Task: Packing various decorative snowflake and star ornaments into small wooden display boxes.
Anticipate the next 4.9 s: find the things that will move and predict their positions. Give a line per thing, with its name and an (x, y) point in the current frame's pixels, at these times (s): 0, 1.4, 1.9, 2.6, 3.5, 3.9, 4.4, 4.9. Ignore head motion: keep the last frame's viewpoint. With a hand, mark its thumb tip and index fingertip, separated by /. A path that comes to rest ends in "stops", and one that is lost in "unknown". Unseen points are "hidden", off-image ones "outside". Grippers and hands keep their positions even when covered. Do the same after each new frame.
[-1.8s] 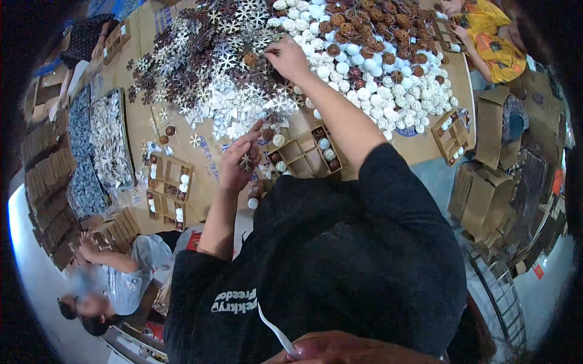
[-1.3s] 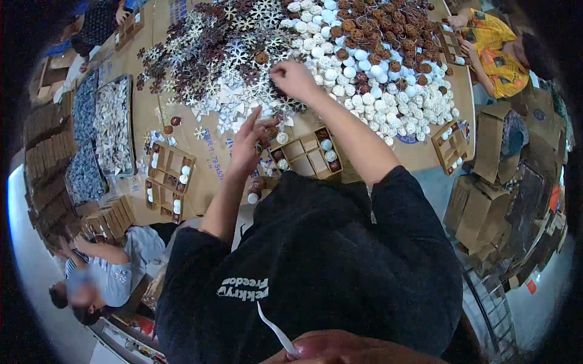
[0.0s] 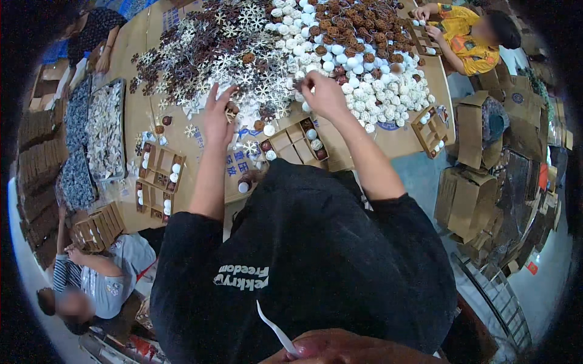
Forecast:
bunch of wooden snowflake ornaments: (229, 114) (257, 126) (257, 125) (251, 127) (255, 128) (250, 128) (242, 128) (276, 127)
tangle of brown snowflake ornaments: (297, 89) (294, 105) (296, 104) (300, 108) (301, 86) (261, 116) (271, 117) hidden
left hand: (226, 93)/(219, 82) (259, 115)/(258, 91) (273, 124)/(264, 99) (267, 126)/(255, 99) (256, 120)/(255, 102) (250, 117)/(245, 98) (257, 120)/(241, 96) (297, 136)/(288, 103)
right hand: (307, 82)/(309, 83) (303, 89)/(293, 91) (308, 91)/(294, 93) (305, 95)/(294, 101) (313, 80)/(303, 87) (275, 116)/(273, 115) (287, 110)/(292, 116) (286, 110)/(284, 121)

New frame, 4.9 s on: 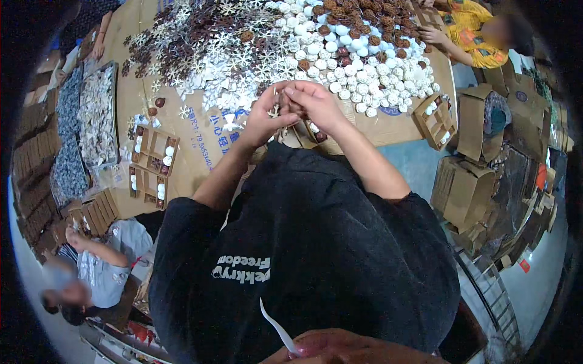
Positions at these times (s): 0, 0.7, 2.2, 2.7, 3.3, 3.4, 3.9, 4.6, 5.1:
bunch of wooden snowflake ornaments: (277, 107) (271, 136) (250, 133) (283, 118) (271, 132) (268, 129) (259, 134) hidden hidden
left hand: (298, 118)/(291, 82) (274, 127)/(280, 109) (252, 119)/(243, 97) (295, 124)/(282, 78) (281, 135)/(282, 108) (278, 134)/(281, 116) (261, 139)/(271, 98) (218, 94)/(195, 89) (243, 105)/(234, 95)
right hand: (288, 90)/(286, 101) (265, 104)/(269, 111) (294, 79)/(295, 81) (298, 101)/(293, 106) (291, 118)/(278, 114) (292, 109)/(284, 107) (282, 106)/(278, 107) (293, 106)/(291, 109) (289, 111)/(288, 114)

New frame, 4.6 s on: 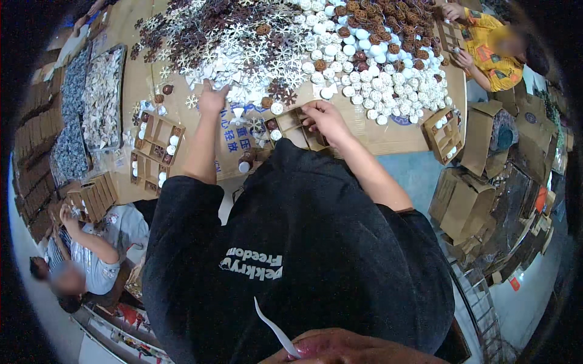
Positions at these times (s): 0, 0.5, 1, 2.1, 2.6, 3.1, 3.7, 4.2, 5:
cluster of brown and cream snowflakes: hidden hidden hidden hidden (279, 86) (280, 85) (225, 86) (264, 83) (272, 99)
left hand: (229, 86)/(206, 78) (254, 99)/(246, 88) (271, 98)/(260, 90) (290, 102)/(275, 103) (271, 93)/(264, 82) (275, 89)/(270, 73) (218, 65)/(225, 62) (247, 79)/(249, 75) (277, 109)/(282, 86)
right hand: (306, 108)/(304, 110) (301, 112)/(300, 114) (299, 112)/(298, 115) (303, 113)/(302, 115) (287, 95)/(294, 86) (287, 71)/(280, 70) (310, 65)/(318, 58) (291, 67)/(288, 67) (312, 64)/(315, 64)

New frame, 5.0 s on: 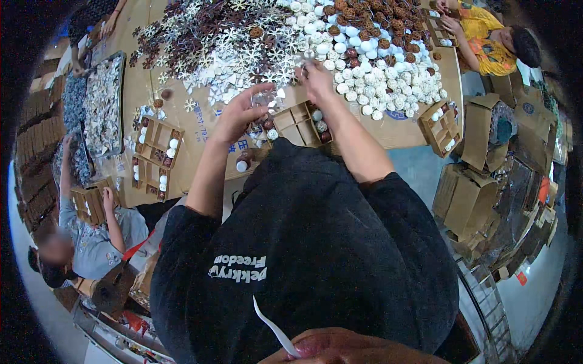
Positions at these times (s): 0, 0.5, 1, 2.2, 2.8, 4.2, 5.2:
wooden compartment box with balls: (298, 126) (298, 126) (298, 126) (298, 126) (298, 126) (293, 132) (223, 112)
cluster of brown and cream snowflakes: (262, 98) (263, 95) (267, 114) (291, 160) (277, 175) hidden hidden
left hand: (268, 107)/(272, 85) (263, 109)/(265, 80) (272, 125)/(273, 93) (292, 163)/(300, 140) (272, 162)/(309, 155) (270, 147)/(266, 145) (207, 149)/(210, 148)
right hand: (301, 63)/(304, 63) (276, 92)/(273, 86) (285, 105)/(285, 103) (306, 121)/(302, 124) (297, 155)/(290, 155) (287, 116)/(288, 116) (369, 102)/(369, 102)

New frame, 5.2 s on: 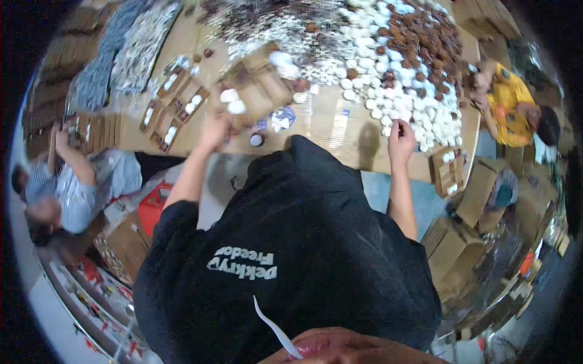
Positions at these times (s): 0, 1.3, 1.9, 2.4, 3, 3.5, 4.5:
wooden compartment box with balls: (257, 84) (196, 81) stops
wooden compartment box with balls: (448, 171) (446, 167) (338, 132) (331, 125) (328, 118) stops
strung brown and white snowflakes: hidden hidden hidden hidden (308, 62) (304, 80) (329, 78)
left hand: (228, 113)/(230, 114) (279, 102)/(281, 101) (310, 126)/(305, 122) (291, 85)/(287, 80) (310, 70)/(304, 67) (291, 77)/(293, 74) (315, 89)/(310, 85)
right hand: (393, 122)/(393, 122) (437, 181)/(434, 179) (333, 152)/(330, 159) (329, 150)/(325, 146) (333, 126)/(339, 115) (314, 84)/(320, 85) (363, 67)/(358, 68)

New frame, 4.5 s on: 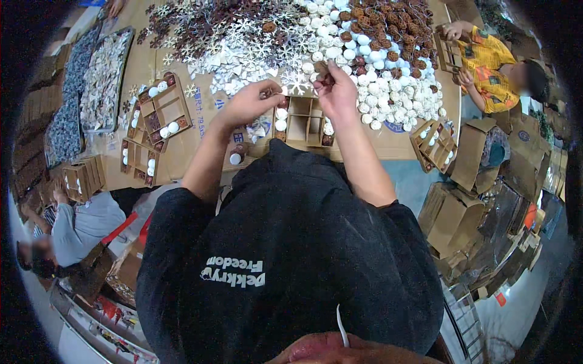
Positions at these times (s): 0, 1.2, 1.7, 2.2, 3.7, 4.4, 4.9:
strung brown and white snowflakes: (296, 82) (275, 79) (268, 71) (282, 70) (287, 78) (297, 80) (283, 87)
left hand: (283, 98)/(278, 92) (268, 90)/(270, 63) (240, 58)/(244, 57) (263, 61)/(268, 53) (272, 64)/(276, 55) (286, 80)/(288, 82) (277, 80)/(284, 83)
right hand: (330, 63)/(325, 65) (285, 85)/(290, 61) (326, 45)/(324, 44) (327, 65)/(326, 56) (314, 89)/(325, 78) (313, 90)/(320, 79) (288, 108)/(292, 86)

